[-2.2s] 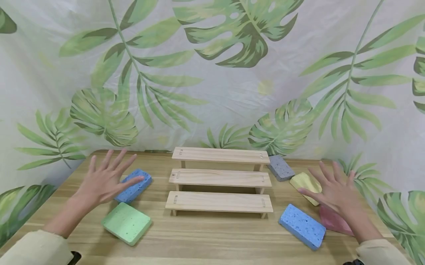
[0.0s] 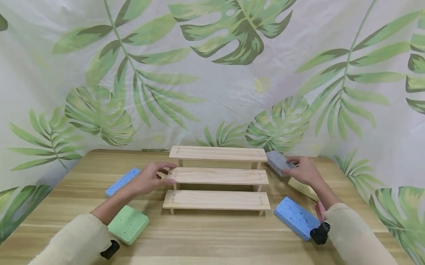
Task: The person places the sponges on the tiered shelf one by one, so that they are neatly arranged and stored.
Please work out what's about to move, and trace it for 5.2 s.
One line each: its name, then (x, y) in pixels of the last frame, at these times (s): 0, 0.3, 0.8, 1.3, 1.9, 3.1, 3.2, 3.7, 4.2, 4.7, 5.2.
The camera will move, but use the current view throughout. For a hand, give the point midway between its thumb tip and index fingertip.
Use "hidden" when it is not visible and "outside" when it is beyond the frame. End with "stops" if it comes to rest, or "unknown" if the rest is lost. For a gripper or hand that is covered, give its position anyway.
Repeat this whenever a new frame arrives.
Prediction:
gray sponge: (280, 163) (279, 156) (276, 146) (265, 146) (242, 146) (211, 145) (209, 146) (202, 147) stops
right hand: (275, 166) (278, 160) (278, 152) (268, 149) (247, 149) (216, 147) (214, 148) (206, 148) stops

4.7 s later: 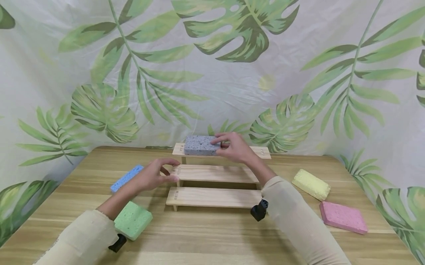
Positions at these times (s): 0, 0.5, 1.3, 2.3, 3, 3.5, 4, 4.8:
yellow sponge: (311, 184) (311, 184) (311, 184) (311, 184) (311, 185) (312, 179) (297, 160) (253, 146)
right hand: (207, 148) (208, 148) (231, 149) (299, 174) (305, 185) (306, 180) (294, 163) (251, 148)

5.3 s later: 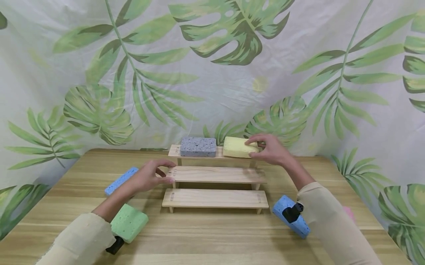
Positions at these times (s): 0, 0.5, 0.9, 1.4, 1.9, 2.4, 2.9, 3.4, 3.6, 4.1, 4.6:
blue sponge: (293, 216) (293, 216) (293, 216) (293, 216) (293, 216) (289, 211) (291, 198) (294, 182) (292, 180) (280, 174) (262, 174)
right hand: (239, 149) (237, 151) (242, 149) (270, 169) (278, 205) (274, 210) (281, 198) (285, 184) (283, 182) (275, 180) (259, 179)

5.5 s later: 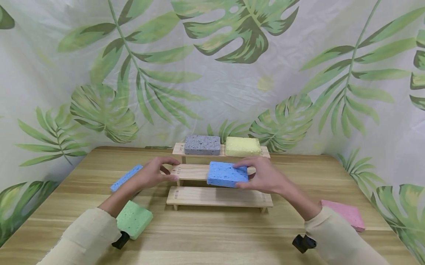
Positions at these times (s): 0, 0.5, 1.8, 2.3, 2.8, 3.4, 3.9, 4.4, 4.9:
blue sponge: (227, 174) (211, 173) (201, 170) stops
pink sponge: (343, 215) (343, 215) (343, 215) (343, 215) (343, 215) (343, 215) (343, 215) (317, 200) (296, 189)
right hand: (227, 176) (211, 175) (201, 173) (202, 169) (207, 171) (263, 178) (312, 201) unknown

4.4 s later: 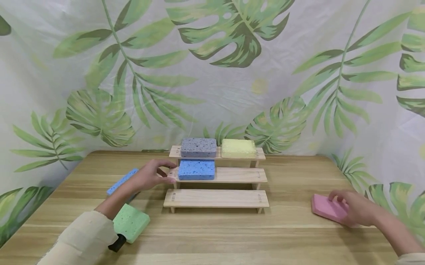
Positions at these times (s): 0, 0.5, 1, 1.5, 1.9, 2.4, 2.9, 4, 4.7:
pink sponge: (312, 200) (289, 187) (250, 177) (239, 172) stops
green sponge: (130, 223) (130, 223) (130, 223) (130, 223) (130, 223) (130, 223) (130, 223) (127, 223) (140, 211)

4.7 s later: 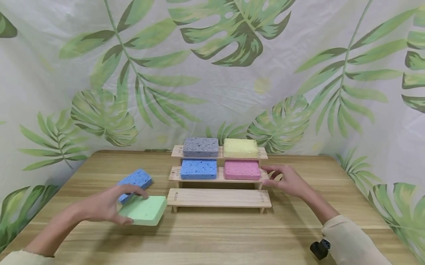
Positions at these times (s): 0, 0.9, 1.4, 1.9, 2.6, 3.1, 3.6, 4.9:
green sponge: (143, 210) (187, 200) (210, 198) (230, 198) (244, 199) (243, 199) (244, 196) (243, 194)
left hand: (135, 209) (179, 202) (202, 200) (219, 201) (233, 203) (224, 202) (222, 198) (193, 189)

